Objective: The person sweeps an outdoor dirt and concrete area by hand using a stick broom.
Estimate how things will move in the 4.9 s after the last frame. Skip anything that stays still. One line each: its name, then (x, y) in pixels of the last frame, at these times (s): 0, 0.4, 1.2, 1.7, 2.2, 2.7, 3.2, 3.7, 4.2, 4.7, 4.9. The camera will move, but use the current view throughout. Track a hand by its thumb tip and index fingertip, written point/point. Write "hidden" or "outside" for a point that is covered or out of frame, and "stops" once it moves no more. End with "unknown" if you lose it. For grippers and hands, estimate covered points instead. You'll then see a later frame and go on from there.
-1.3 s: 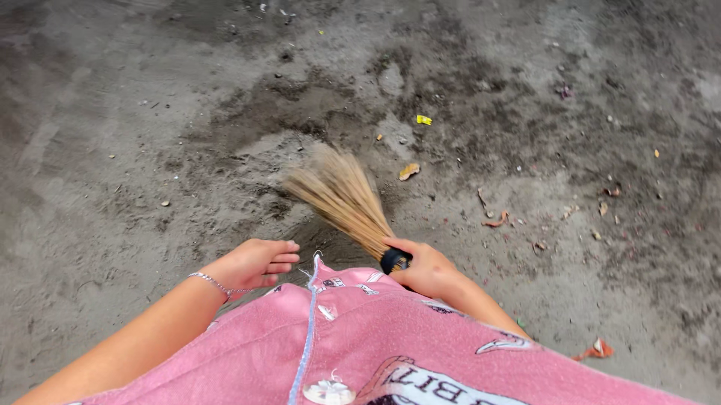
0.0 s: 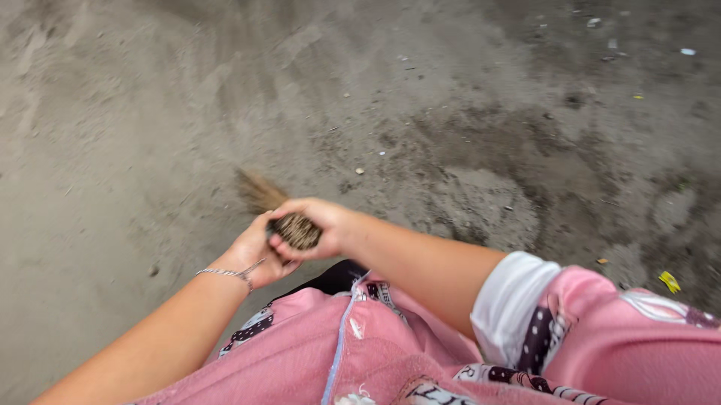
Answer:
stick broom with black band: (276, 210) (413, 137) (516, 44) (334, 20) outside outside outside (706, 46) (698, 95) outside outside
left hand: (279, 213)/(292, 223) (259, 214)/(279, 212) (297, 130)/(311, 134) (341, 34)/(348, 58) (271, 26)/(283, 39) outside outside outside outside outside outside
right hand: (275, 213)/(274, 225) (425, 130)/(416, 142) (553, 21)/(540, 30) (353, 4)/(346, 25) outside outside outside (711, 57)/(712, 63) outside outside outside

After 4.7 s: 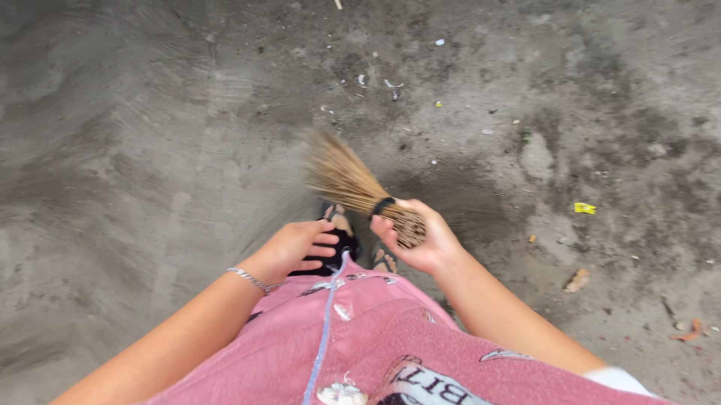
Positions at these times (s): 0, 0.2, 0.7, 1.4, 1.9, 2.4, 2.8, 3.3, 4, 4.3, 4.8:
stick broom with black band: (363, 194) (331, 156) (396, 92) outside outside outside outside outside outside outside outside
left hand: (323, 223)/(335, 229) (305, 184)/(319, 188) (254, 122)/(269, 133) (263, 45)/(277, 60) outside outside outside outside outside outside outside
right hand: (403, 201)/(385, 208) (362, 148)/(352, 158) (405, 103)/(411, 107) outside outside outside outside outside outside outside outside

